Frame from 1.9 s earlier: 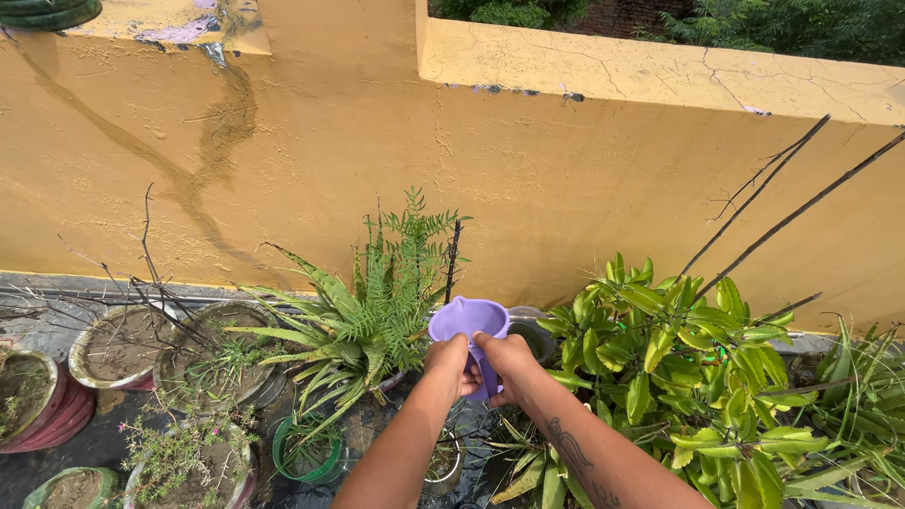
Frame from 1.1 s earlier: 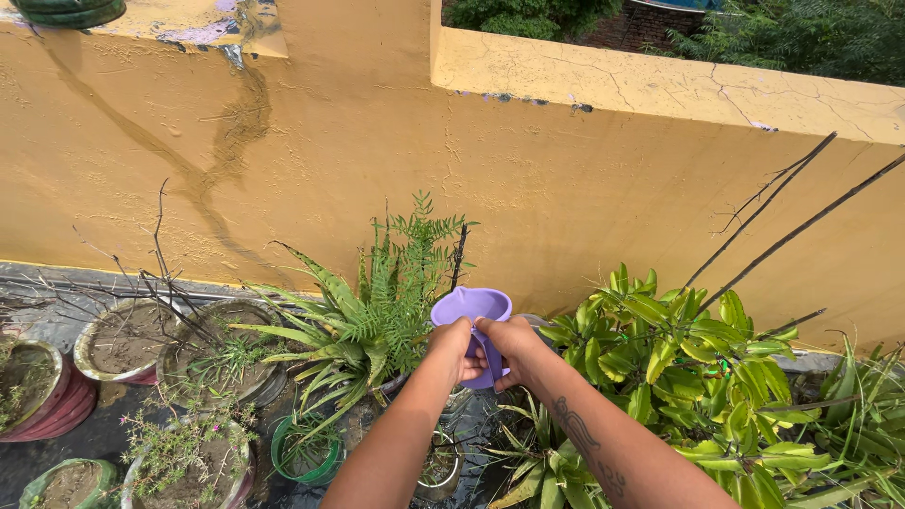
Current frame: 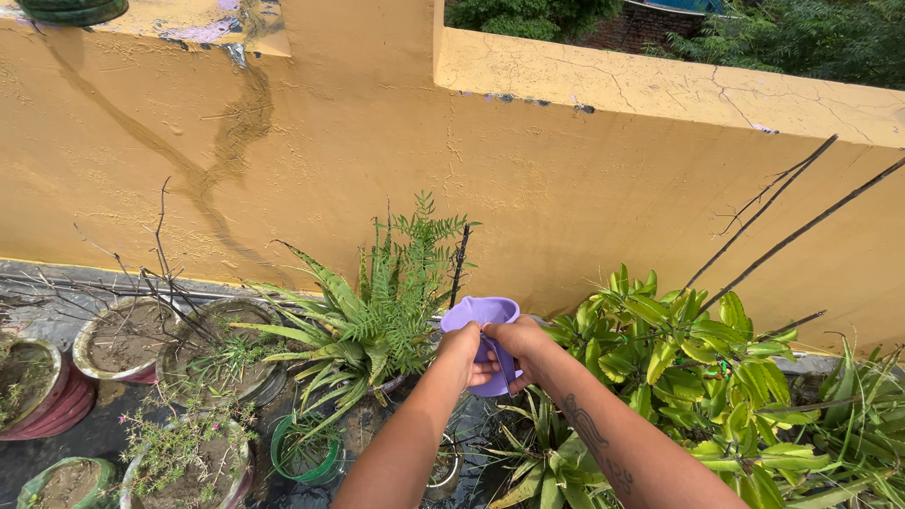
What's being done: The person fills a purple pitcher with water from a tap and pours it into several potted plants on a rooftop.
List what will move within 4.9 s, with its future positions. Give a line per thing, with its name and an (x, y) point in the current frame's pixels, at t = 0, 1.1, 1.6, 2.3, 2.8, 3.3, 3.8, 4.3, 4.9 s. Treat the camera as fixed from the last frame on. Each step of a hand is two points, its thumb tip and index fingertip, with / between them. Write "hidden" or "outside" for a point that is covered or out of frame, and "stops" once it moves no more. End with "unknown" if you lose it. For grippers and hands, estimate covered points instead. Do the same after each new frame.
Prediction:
purple plastic pitcher: (482, 339) (500, 354) (505, 356) (504, 354) (498, 349) (500, 346) stops
left hand: (479, 325)/(487, 339) (497, 339)/(503, 353) (497, 343)/(504, 356) (497, 337)/(503, 352) (492, 335)/(500, 348) (491, 329)/(500, 345) stops
right hand: (485, 324)/(489, 344) (502, 339)/(507, 356) (507, 341)/(511, 354) (502, 338)/(512, 355) (496, 347)/(505, 352) (499, 353)/(508, 359) (497, 350)/(499, 346) (499, 343)/(502, 342) (502, 343)/(509, 346)

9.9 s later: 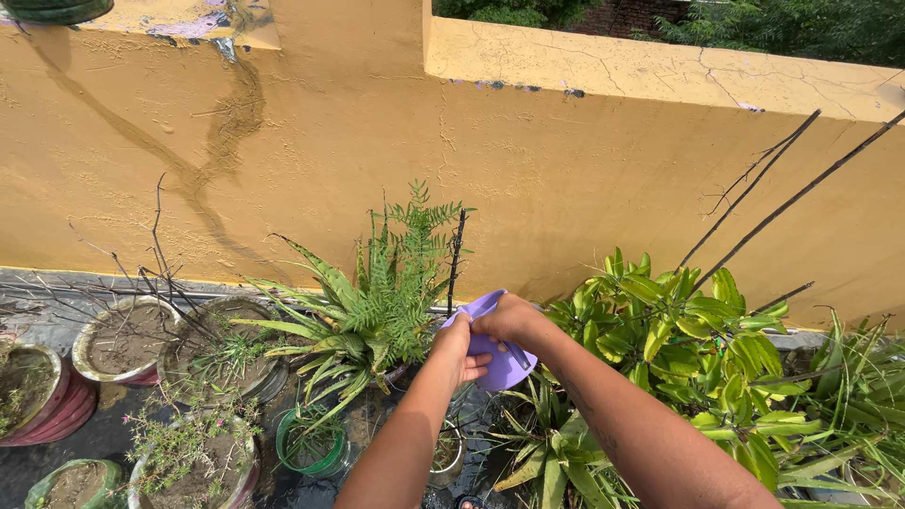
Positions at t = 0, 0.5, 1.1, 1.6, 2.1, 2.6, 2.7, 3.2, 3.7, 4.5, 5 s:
purple plastic pitcher: (491, 341) (493, 341) (491, 340) (490, 339) (495, 341) (495, 337) (494, 337) (495, 334) (492, 331) (495, 316) (495, 301)
right hand: (474, 328)/(492, 335) (472, 326)/(494, 334) (472, 327)/(492, 333) (470, 327)/(491, 335) (468, 329)/(490, 336) (468, 328)/(492, 324) (468, 328)/(492, 324) (466, 326)/(491, 319) stops

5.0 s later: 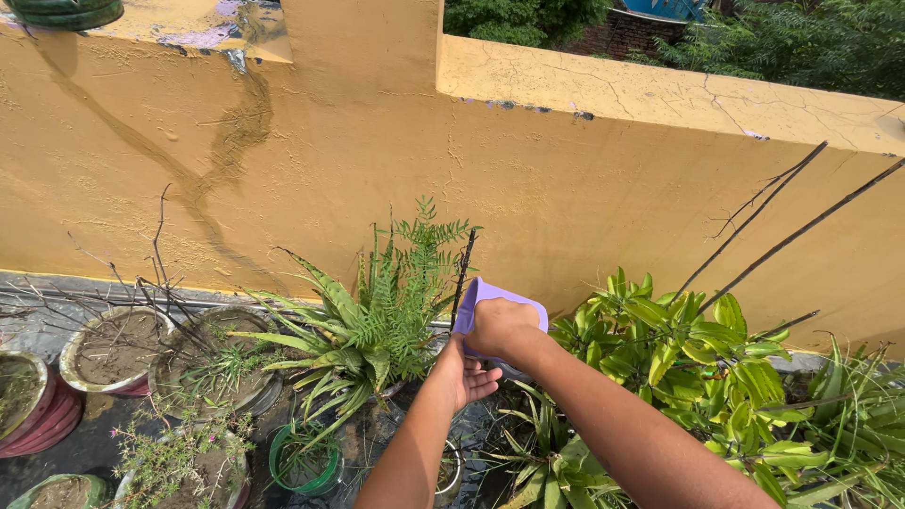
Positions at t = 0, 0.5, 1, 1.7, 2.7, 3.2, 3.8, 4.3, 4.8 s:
purple plastic pitcher: (499, 317) (505, 308) (515, 292) (525, 271) (504, 369) (517, 440) outside outside outside
left hand: (463, 331)/(476, 357) (467, 327)/(486, 354) (478, 318)/(503, 339) (494, 293)/(516, 310) (493, 376)/(516, 402) (524, 466)/(521, 468) outside outside outside
right hand: (466, 341)/(490, 331) (476, 335)/(491, 330) (491, 327)/(499, 322) (506, 326)/(508, 312) (501, 402)/(522, 413) (544, 463)/(517, 496) outside outside outside

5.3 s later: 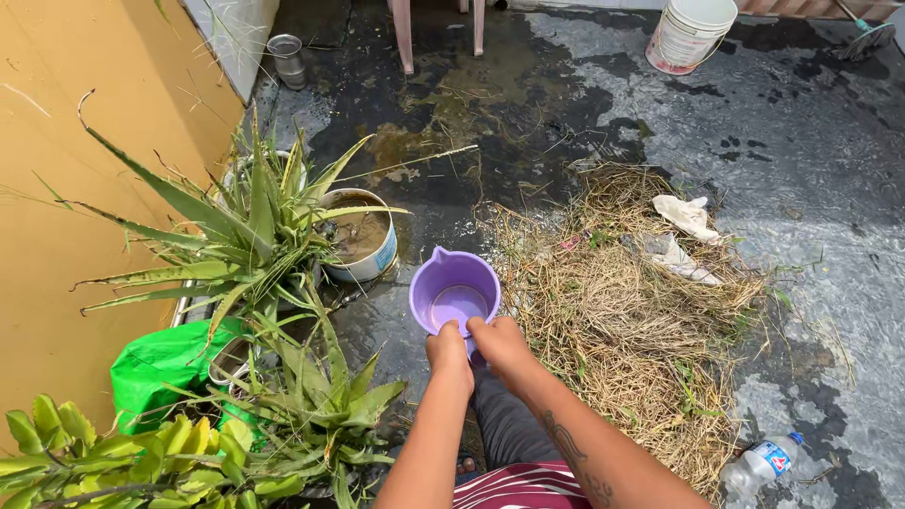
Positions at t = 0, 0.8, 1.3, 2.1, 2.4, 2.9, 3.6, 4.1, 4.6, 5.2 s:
purple plastic pitcher: (455, 294) (464, 132) (462, 44) outside outside outside outside outside outside outside
left hand: (453, 317)/(455, 322) (462, 152)/(463, 159) (460, 67)/(460, 76) outside outside outside outside outside outside outside
right hand: (472, 320)/(476, 344) (477, 143)/(477, 160) (472, 48)/(472, 66) outside outside outside outside outside outside outside

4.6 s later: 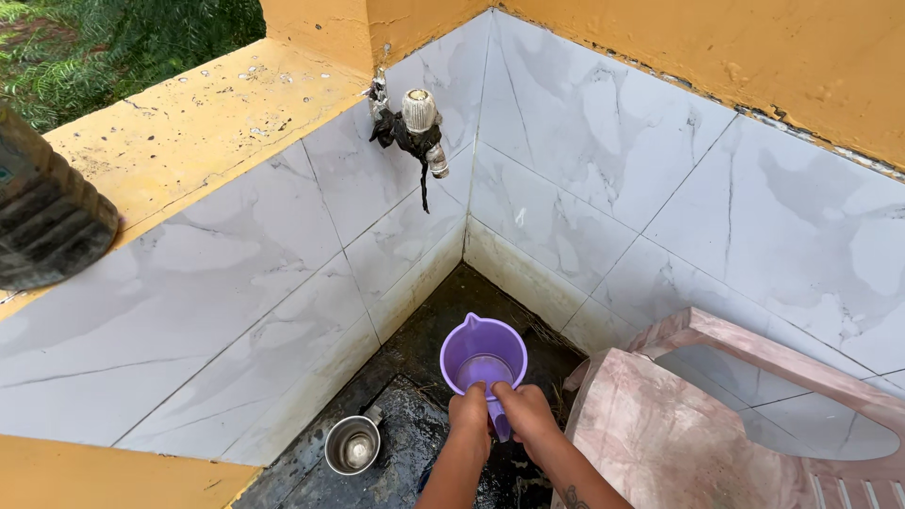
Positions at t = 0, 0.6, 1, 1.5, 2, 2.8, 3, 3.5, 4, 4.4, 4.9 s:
purple plastic pitcher: (484, 361) (438, 297) (440, 246) (430, 206) (434, 183) (459, 158) (458, 157) (456, 151) (455, 146) stops
left hand: (478, 383)/(482, 394) (437, 309)/(437, 337) (407, 253)/(408, 260) (373, 210)/(376, 217) (393, 163)/(370, 180) (437, 112)/(413, 98) (452, 102)/(408, 91) (450, 100)/(413, 98) stops
right hand: (496, 388)/(498, 411) (459, 307)/(460, 332) (463, 245)/(471, 263) (451, 202)/(460, 218) (447, 176)/(456, 192) (466, 154)/(479, 172) (466, 154)/(478, 171) (463, 152)/(476, 166) (459, 144)/(473, 159) stops

